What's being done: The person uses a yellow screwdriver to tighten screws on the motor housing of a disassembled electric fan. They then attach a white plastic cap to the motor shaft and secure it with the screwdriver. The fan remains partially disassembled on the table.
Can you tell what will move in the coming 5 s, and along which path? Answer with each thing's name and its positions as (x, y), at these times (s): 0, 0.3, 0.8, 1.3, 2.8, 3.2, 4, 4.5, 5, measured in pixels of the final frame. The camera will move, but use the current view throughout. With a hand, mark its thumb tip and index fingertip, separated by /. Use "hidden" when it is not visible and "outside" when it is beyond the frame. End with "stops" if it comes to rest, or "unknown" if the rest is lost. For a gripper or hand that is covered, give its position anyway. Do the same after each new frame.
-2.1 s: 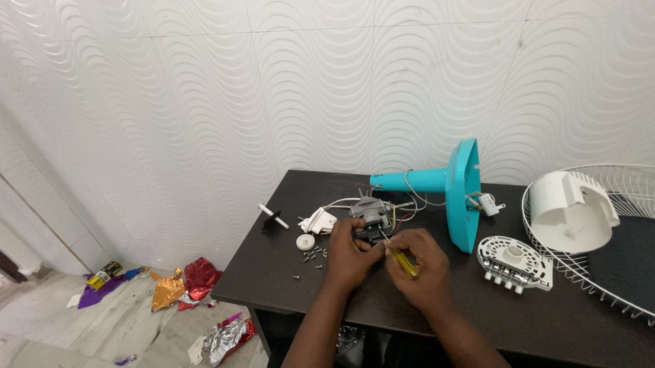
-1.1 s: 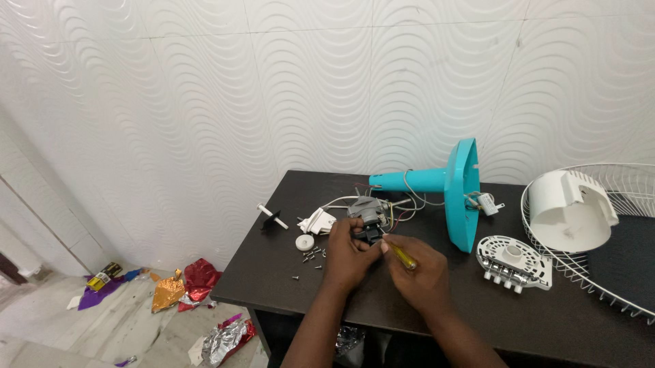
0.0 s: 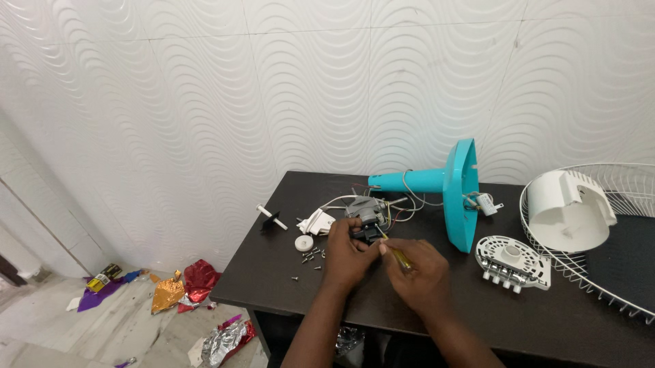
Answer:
right hand: (383, 249)/(386, 240) (390, 245)/(399, 241) (387, 255)/(388, 242) (384, 246)/(389, 238) (393, 244)/(407, 244) (378, 252)/(389, 247) (378, 251)/(385, 244) (393, 242)/(405, 237) (387, 245)/(400, 243)

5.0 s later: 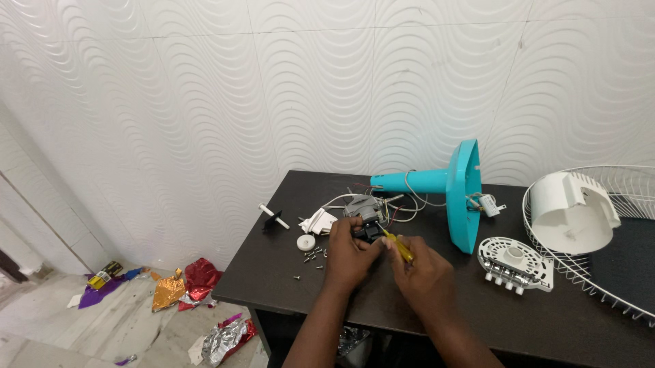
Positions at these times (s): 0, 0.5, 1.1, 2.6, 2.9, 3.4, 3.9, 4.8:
right hand: (387, 245)/(401, 244) (389, 245)/(403, 250) (387, 250)/(394, 240) (383, 251)/(395, 249) (385, 248)/(398, 244) (391, 246)/(410, 255) (381, 254)/(388, 243) (378, 253)/(392, 246)

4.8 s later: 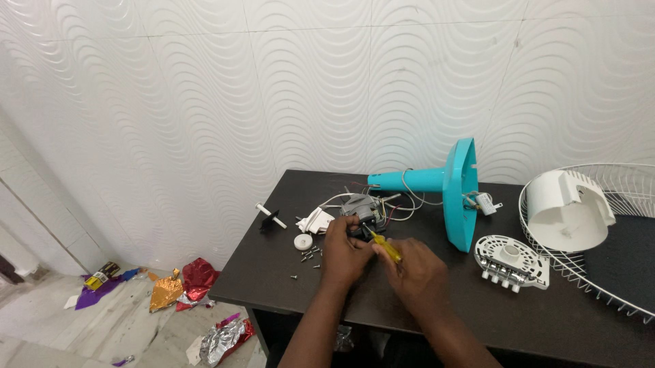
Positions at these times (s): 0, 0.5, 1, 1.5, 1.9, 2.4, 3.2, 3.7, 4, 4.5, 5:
yellow screwdriver: (384, 245) (383, 245) (394, 248) (391, 247) (392, 247) (390, 247) (397, 245) (395, 249) (393, 247) stops
left hand: (376, 241)/(358, 219) (375, 245)/(358, 218) (384, 251)/(368, 223) (382, 247)/(364, 220) (382, 247)/(364, 219) (383, 249)/(364, 218) (380, 252)/(363, 222) (381, 255)/(366, 223) (380, 253)/(365, 223) stops
right hand: (376, 252)/(390, 245) (375, 250)/(386, 239) (384, 246)/(404, 254) (386, 249)/(391, 239) (386, 249)/(390, 239) (384, 252)/(392, 237) (395, 252)/(400, 238) (391, 257)/(398, 241) (389, 255)/(398, 243) (387, 254)/(400, 244) (382, 258)/(403, 263)

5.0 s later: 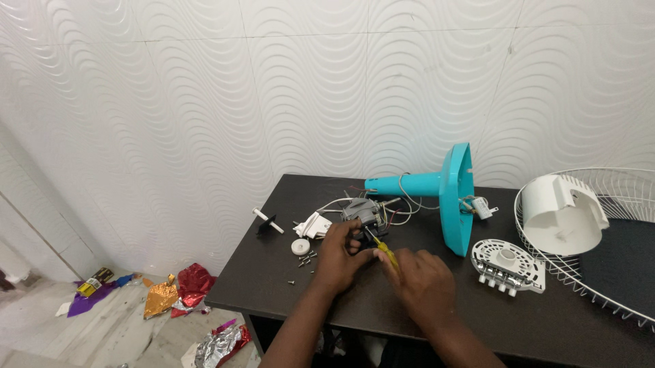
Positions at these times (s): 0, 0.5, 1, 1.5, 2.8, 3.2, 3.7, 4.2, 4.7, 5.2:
yellow screwdriver: (385, 249) (388, 250) (399, 247) (395, 250) (397, 244) (398, 247) (397, 243) (398, 242) (397, 244) (392, 241)
right hand: (377, 261)/(398, 266) (386, 253)/(404, 265) (397, 252)/(407, 247) (392, 253)/(403, 257) (404, 246)/(416, 254) (392, 249)/(410, 246) (396, 248)/(408, 241) (398, 248)/(411, 241) (397, 253)/(408, 243) (396, 249)/(408, 257)

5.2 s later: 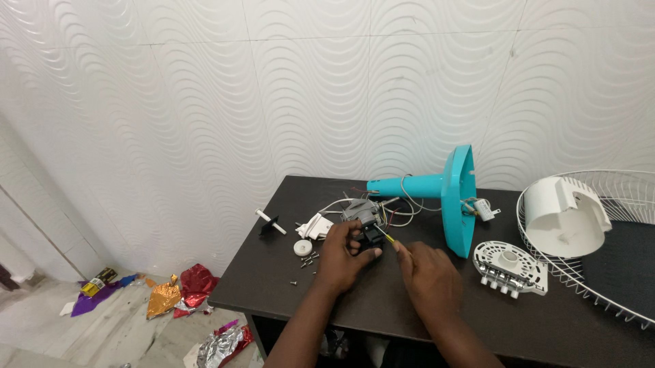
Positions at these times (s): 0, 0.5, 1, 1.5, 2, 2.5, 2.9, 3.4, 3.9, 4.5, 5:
yellow screwdriver: (394, 242) (395, 246) (392, 247) (395, 249) (394, 250) (404, 225) (402, 228) (407, 225) (409, 239) (426, 240) (426, 238)
gray fan motor with black gearbox: (363, 220) (363, 219) (364, 219) (363, 220) (363, 219) (368, 220) (374, 223) (377, 224) (379, 229) (384, 232) (386, 229)
left hand: (378, 253)/(361, 225) (378, 254)/(362, 225) (378, 255)/(361, 225) (378, 256)/(361, 225) (378, 256)/(362, 226) (363, 254)/(362, 223) (358, 242)/(357, 221) (359, 246)/(363, 225) (364, 246)/(369, 226) (383, 240)/(362, 216) (380, 248)/(361, 211)
right hand: (398, 250)/(410, 258) (395, 255)/(399, 245) (391, 257)/(400, 252) (389, 257)/(402, 248) (390, 254)/(402, 252) (403, 252)/(394, 230) (385, 262)/(392, 227) (376, 262)/(399, 219) (385, 249)/(398, 224) (406, 239)/(407, 227) (408, 242)/(411, 220)

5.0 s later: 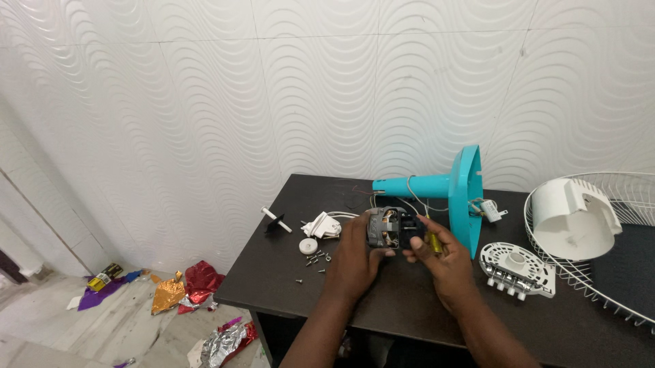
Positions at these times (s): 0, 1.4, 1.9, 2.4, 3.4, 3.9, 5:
yellow screwdriver: (433, 238) (406, 237) stops
gray fan motor with black gearbox: (392, 229) (385, 227) (382, 227) (381, 226) stops
left hand: (386, 248)/(367, 210) (385, 254)/(367, 211) (385, 255)/(357, 213) (379, 255)/(357, 212) (385, 257)/(353, 212) (385, 256)/(353, 215) (306, 253)/(304, 249)
right hand: (414, 242)/(418, 220) (406, 258)/(394, 228) (393, 257)/(401, 225) (392, 256)/(409, 229) (392, 260)/(404, 229) stops

